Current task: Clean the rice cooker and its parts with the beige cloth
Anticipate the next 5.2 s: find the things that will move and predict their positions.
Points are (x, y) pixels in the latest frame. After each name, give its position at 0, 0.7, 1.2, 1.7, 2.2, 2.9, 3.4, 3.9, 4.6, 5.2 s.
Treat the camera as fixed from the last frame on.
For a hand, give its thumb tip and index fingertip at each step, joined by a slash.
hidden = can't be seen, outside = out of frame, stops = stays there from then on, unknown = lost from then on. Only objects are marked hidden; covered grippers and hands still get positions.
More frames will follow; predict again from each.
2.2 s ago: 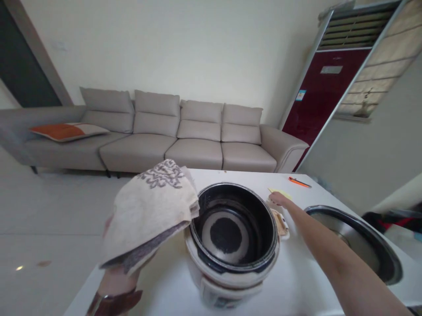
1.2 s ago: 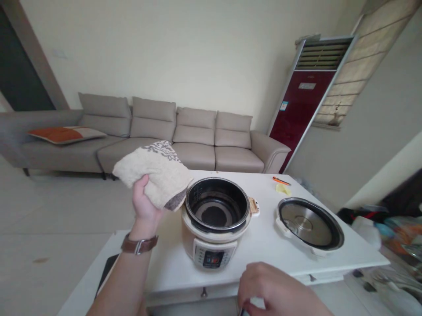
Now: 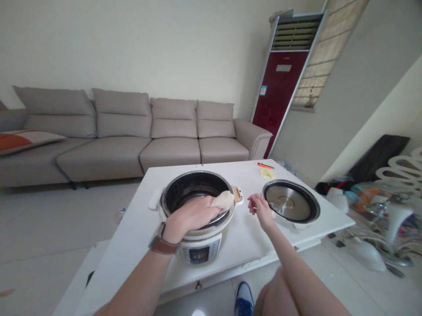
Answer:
beige patterned cloth: (222, 203) (211, 201) (205, 200) (213, 207) (213, 194) (211, 209) (197, 185) (212, 212) (195, 184) (215, 198)
small white and black piece: (254, 208) (239, 189) stops
right hand: (252, 197)/(249, 201) (240, 187)/(238, 187) (239, 189)/(238, 188) (238, 189)/(237, 188) (238, 189)/(238, 189) stops

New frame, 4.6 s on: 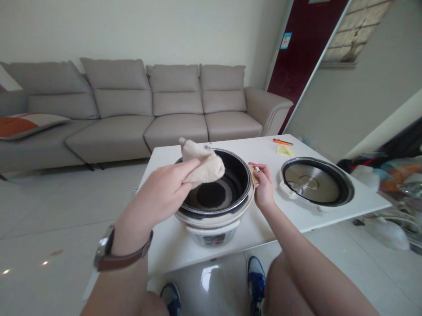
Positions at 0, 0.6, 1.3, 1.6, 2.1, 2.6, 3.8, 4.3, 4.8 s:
beige patterned cloth: (204, 164) (230, 181) (219, 196) (227, 181) (207, 176) (227, 192) (213, 174) (212, 187) (222, 182)
left hand: (194, 178)/(202, 170) (222, 186)/(227, 184) (203, 198)/(211, 200) (218, 187)/(222, 185) (196, 187)/(207, 179) (219, 198)/(224, 196) (203, 171)/(203, 161) (199, 194)/(212, 187) (217, 185)/(219, 176)

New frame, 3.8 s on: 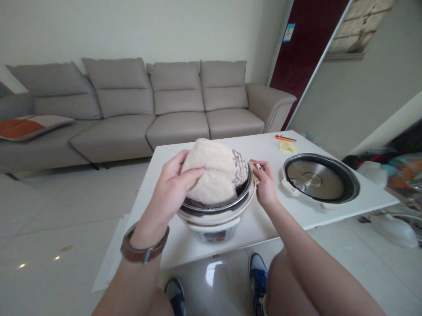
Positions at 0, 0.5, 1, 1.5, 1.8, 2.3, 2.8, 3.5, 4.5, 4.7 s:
beige patterned cloth: (214, 171) (214, 185) (223, 179) (205, 173) (217, 192) (207, 166) (215, 193) (201, 162) (208, 170) (196, 159)
left hand: (204, 169)/(204, 159) (200, 192)/(214, 185) (218, 182)/(220, 173) (195, 182)/(205, 169) (205, 198)/(216, 195) (193, 163)/(188, 154) (199, 194)/(213, 188) (189, 158)/(186, 146) (198, 165)/(204, 155) (188, 161)/(194, 147)

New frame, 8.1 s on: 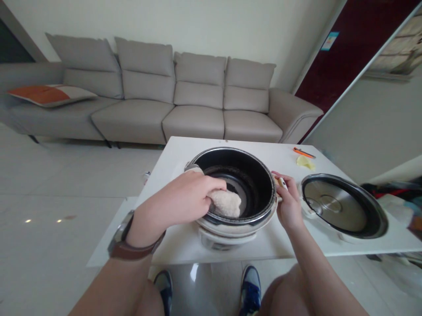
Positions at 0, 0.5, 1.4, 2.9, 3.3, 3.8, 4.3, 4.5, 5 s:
beige patterned cloth: (224, 201) (245, 187) (247, 194) (223, 160) (230, 199) (242, 160) (241, 190) (239, 189) (244, 196)
left hand: (203, 194)/(222, 199) (234, 185)/(239, 183) (233, 195)/(240, 194) (205, 172)/(220, 162) (212, 197)/(231, 195) (230, 156)/(239, 141) (238, 216)/(244, 205) (231, 201)/(235, 199) (233, 207)/(234, 211)

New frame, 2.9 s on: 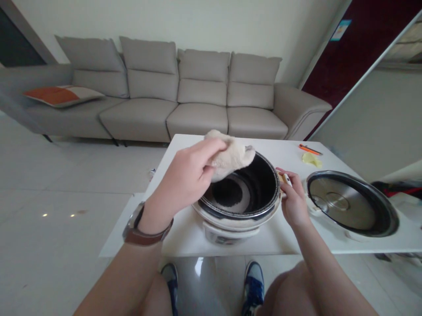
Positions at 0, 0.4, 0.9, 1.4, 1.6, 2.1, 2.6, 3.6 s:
beige patterned cloth: (228, 155) (232, 193) (248, 156) (243, 185) (241, 184) (245, 190) (244, 177) (242, 186)
left hand: (210, 167)/(225, 157) (217, 191)/(235, 191) (235, 151)/(244, 136) (242, 211)/(248, 201) (235, 196)/(239, 195) (237, 203)/(238, 206) (246, 171)/(246, 174) (233, 196)/(237, 202)

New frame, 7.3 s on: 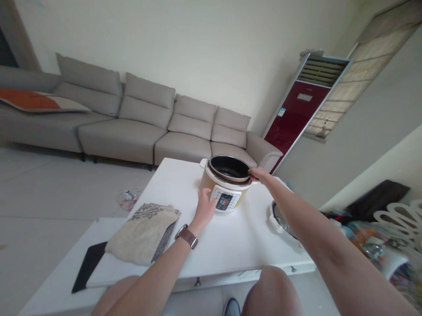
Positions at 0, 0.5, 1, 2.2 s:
black inner pot: (230, 169) (231, 167) (248, 145) (222, 243)
left hand: (214, 199)/(210, 191) (211, 199)/(210, 193) (205, 191)/(206, 190) (192, 235)/(185, 251)
right hand: (246, 168)/(247, 170) (247, 165)/(249, 166) (273, 138)/(275, 140) (241, 219)/(246, 224)

